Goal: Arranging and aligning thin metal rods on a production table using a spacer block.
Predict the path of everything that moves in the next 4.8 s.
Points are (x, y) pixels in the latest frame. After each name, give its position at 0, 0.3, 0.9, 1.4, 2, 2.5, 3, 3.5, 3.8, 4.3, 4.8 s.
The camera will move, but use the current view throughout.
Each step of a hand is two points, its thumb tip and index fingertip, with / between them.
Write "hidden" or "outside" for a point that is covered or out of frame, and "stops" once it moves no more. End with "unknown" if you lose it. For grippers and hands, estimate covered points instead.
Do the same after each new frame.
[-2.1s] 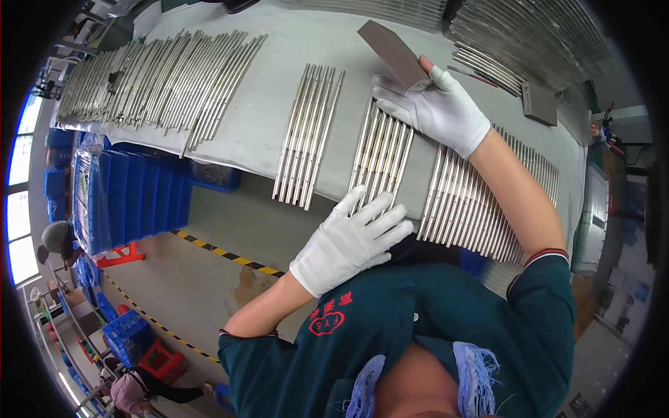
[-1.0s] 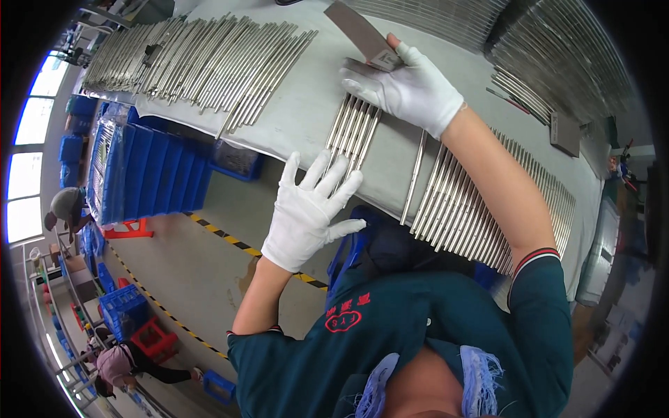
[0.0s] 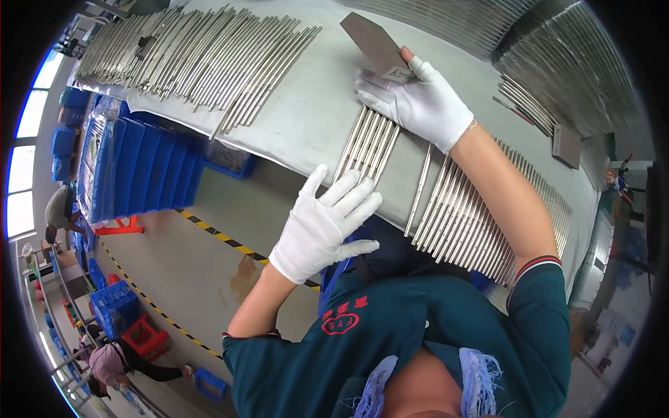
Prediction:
brown rectangular block: (376, 46) (384, 51) (456, 64) (483, 86) (502, 104) (532, 124) (558, 150) (565, 164) (579, 170) (554, 200) (529, 217)
row of thin metal rods: (408, 172) (415, 174) (468, 194) (470, 195) (469, 199) (471, 202) (479, 205) (490, 212) (487, 212) stops
left hand: (368, 243)/(374, 196) (376, 254)/(386, 202) (400, 249)/(406, 165) (429, 279)/(459, 215) (458, 275)/(489, 229) (458, 269)/(485, 226) (457, 269)/(484, 225) (478, 288)/(507, 253) (479, 273)/(509, 249) (481, 281)/(501, 263) (489, 289)/(503, 268)
right hand: (403, 48)/(368, 59) (416, 51)/(376, 61) (489, 67)/(443, 57) (513, 87)/(470, 74) (529, 110)/(494, 94) (553, 131)/(525, 116) (573, 158)/(552, 140) (581, 175)/(563, 159) (591, 189)/(578, 165) (552, 212)/(571, 187) (536, 233)/(544, 200)

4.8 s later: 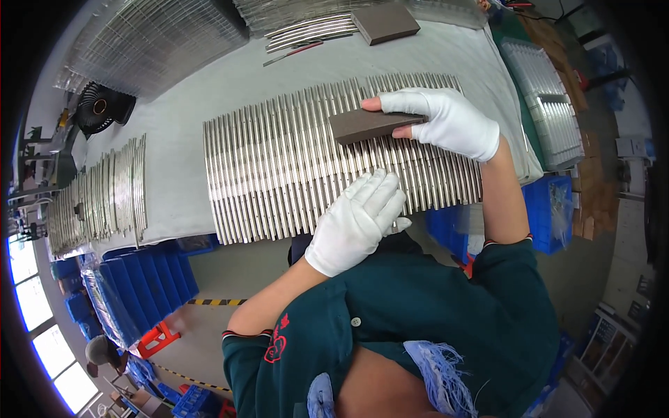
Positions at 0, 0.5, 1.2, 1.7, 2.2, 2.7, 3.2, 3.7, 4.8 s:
brown rectangular block: (374, 125) (426, 107) (395, 113) (380, 56) (301, 69) (314, 44) (379, 78) (365, 120) (471, 23)
row of thin metal rods: (343, 159) (343, 159) (343, 159) (342, 158) (336, 160) (327, 158) (331, 158) (332, 158) (337, 155)
left hand: (403, 223)/(397, 193) (400, 227)/(392, 194) (405, 226)/(395, 193) (400, 224)/(397, 190) (404, 222)/(405, 172) (373, 233)/(365, 174) (366, 222)/(374, 182) (382, 228)/(378, 193) (383, 233)/(375, 185)
right hand: (404, 132)/(373, 95) (446, 119)/(421, 82) (410, 126)/(382, 87) (404, 75)/(389, 26) (313, 58)/(296, 60) (330, 38)/(317, 26) (396, 91)/(384, 49) (382, 132)/(352, 95) (473, 32)/(493, 19)

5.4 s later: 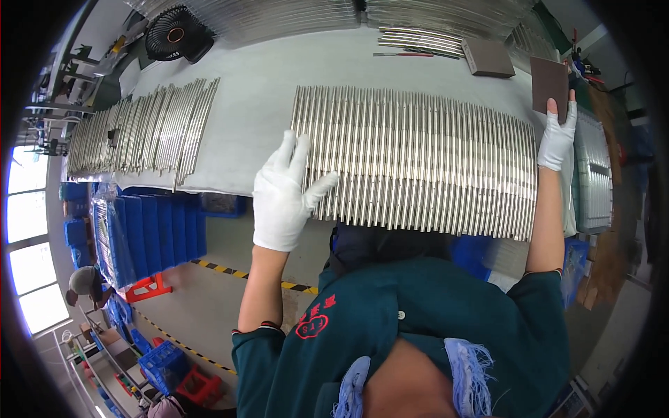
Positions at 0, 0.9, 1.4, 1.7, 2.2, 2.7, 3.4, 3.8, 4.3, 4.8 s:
left hand: (337, 175)/(303, 134) (335, 228)/(300, 163) (339, 232)/(308, 162) (344, 234)/(321, 166) (335, 241)/(304, 170) (334, 248)/(308, 181) (352, 242)/(340, 177) (347, 242)/(328, 177) (347, 250)/(338, 183) (389, 245)/(394, 176)

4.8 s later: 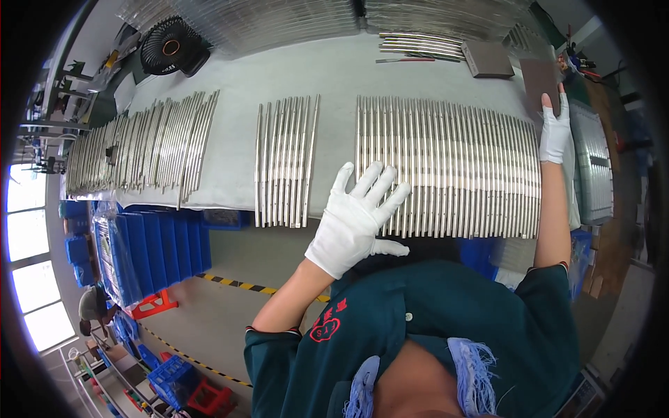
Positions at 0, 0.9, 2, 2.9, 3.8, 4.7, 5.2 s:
row of thin metal rods: (408, 165) (401, 165) (406, 166) (396, 165) (358, 163) (417, 165) (413, 165)
left hand: (401, 251)/(402, 183) (371, 256)/(367, 188) (416, 248)/(426, 191) (401, 254)/(412, 199) (368, 249)/(371, 177) (411, 254)/(421, 190) (408, 245)/(428, 198)

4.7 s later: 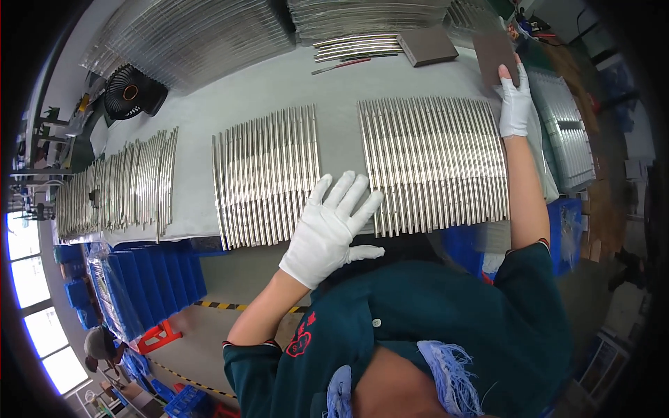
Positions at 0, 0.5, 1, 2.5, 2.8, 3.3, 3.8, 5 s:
row of thin metal rods: (368, 167) (364, 168) (365, 169) (374, 168) (381, 168) (374, 169) (370, 170) (354, 172)
left hand: (377, 255)/(375, 191) (374, 247)/(384, 198) (387, 251)/(401, 202) (392, 254)/(404, 202) (416, 252)/(437, 203) (386, 253)/(399, 202) (407, 252)/(426, 202) (419, 222)/(437, 180)
right hand: (499, 64)/(513, 55) (509, 64)/(515, 58) (507, 64)/(515, 58) (511, 64)/(511, 59) (510, 65)/(510, 59) (510, 66)/(510, 59) (512, 65)/(511, 57) (496, 65)/(496, 49)

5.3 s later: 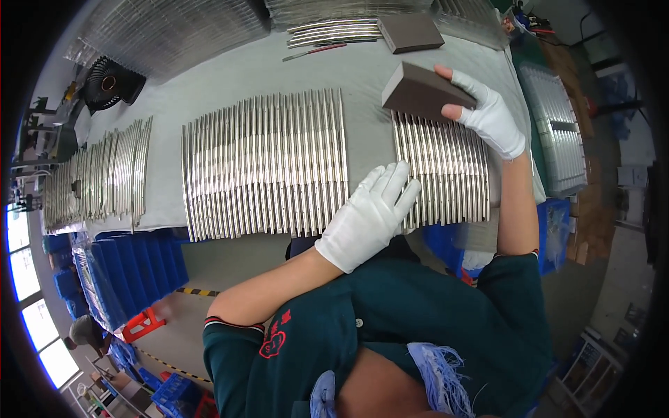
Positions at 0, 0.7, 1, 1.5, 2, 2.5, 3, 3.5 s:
brown rectangular block: (425, 92) (422, 124) (417, 104) (464, 56) (463, 56) (463, 56) (373, 129) (351, 130)
row of thin metal rods: (324, 162) (324, 162) (324, 162) (320, 160) (314, 160) (315, 159) (305, 161) (303, 158)
left hand: (397, 222)/(413, 180) (405, 224)/(413, 181) (405, 224)/(413, 181) (378, 232)/(383, 188) (372, 238)/(370, 195) (342, 228)/(350, 193) (358, 239)/(350, 213) (364, 239)/(355, 210)
right hand: (444, 114)/(433, 72) (437, 137)/(416, 101) (437, 123)/(420, 83) (468, 71)/(486, 45) (466, 70)/(485, 44) (466, 71)/(487, 43) (389, 146)/(367, 101) (378, 151)/(352, 110)

